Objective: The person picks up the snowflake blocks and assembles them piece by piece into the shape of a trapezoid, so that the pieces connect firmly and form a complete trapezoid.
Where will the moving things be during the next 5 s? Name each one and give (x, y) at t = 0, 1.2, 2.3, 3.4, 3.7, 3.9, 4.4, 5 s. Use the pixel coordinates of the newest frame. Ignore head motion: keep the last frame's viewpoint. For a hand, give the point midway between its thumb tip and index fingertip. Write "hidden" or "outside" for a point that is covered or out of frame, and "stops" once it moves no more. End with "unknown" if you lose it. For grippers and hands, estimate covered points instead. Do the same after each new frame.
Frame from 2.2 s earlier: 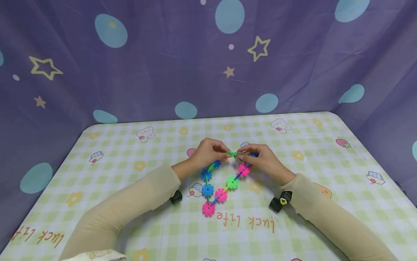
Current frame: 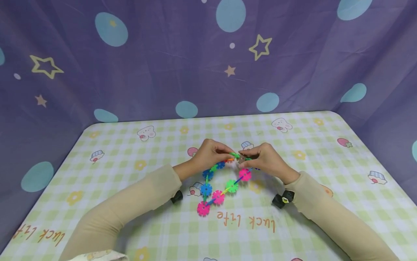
colorful snowflake block assembly: (229, 184) (231, 186) (234, 187) (235, 188) (226, 188) (224, 189) (221, 190) (220, 191)
left hand: (230, 156) (224, 147) (221, 154) (221, 155) (222, 154) (222, 155) stops
right hand: (234, 160) (234, 162) (235, 158) (235, 161) (233, 163) (232, 164) (232, 168) (231, 169)

